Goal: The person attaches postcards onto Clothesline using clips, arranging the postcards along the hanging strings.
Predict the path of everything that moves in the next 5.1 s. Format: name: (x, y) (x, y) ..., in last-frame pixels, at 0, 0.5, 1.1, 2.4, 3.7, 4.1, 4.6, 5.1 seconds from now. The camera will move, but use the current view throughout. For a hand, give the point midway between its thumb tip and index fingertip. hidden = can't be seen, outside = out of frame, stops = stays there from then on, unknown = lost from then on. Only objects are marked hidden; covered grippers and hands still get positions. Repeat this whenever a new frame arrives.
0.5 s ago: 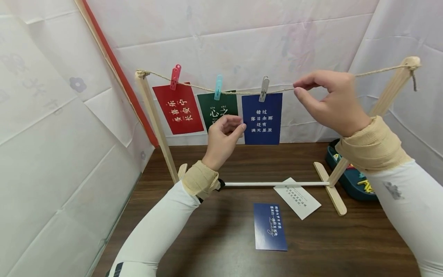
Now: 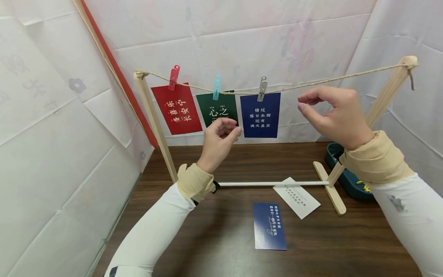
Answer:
left hand: (233, 126) (233, 134) (236, 143) (246, 169) (251, 189) (252, 194) (254, 202) (256, 210)
right hand: (296, 102) (300, 113) (301, 124) (304, 149) (311, 166) (312, 169) (317, 171) (324, 172)

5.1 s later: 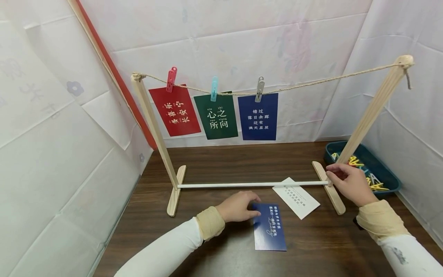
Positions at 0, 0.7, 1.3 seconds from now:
right hand: (323, 171) (338, 171) (357, 168)

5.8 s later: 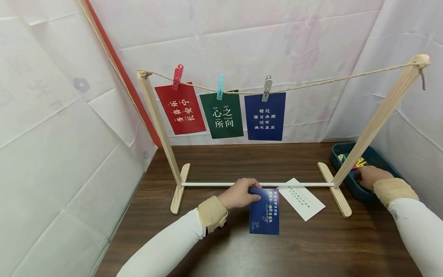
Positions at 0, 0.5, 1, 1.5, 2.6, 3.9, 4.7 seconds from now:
blue postcard with cursive script: (264, 211) (266, 206) (267, 197) (270, 185) (277, 168) (285, 151) (292, 142)
yellow clip: hidden hidden hidden (372, 163) (377, 154) (374, 139) (359, 130)
left hand: (255, 196) (257, 193) (259, 186) (261, 175) (266, 160) (273, 140) (279, 132)

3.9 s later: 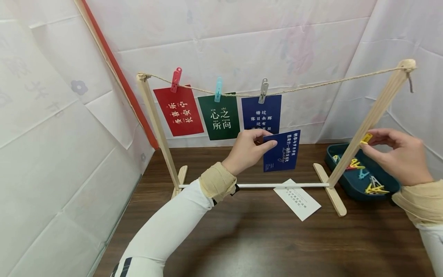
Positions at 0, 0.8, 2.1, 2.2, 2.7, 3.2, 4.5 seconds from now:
blue postcard with cursive script: (281, 152) (288, 143) (297, 130) (298, 128) (300, 124) (301, 120) (300, 117)
yellow clip: (366, 139) (352, 131) (345, 103) (344, 100) (338, 88) (330, 85) (312, 86)
left hand: (270, 141) (276, 133) (286, 119) (286, 118) (288, 114) (290, 110) (289, 108)
right hand: (362, 140) (350, 133) (345, 102) (344, 99) (339, 85) (332, 82) (312, 75)

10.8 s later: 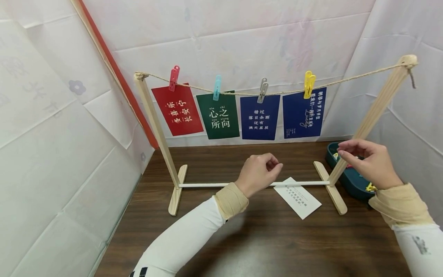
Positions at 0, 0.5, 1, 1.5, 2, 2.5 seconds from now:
left hand: (274, 166) (275, 176) (275, 182) (281, 196) (287, 204) (289, 209)
right hand: (336, 150) (339, 155) (345, 159) (351, 162) (355, 159) (355, 160)

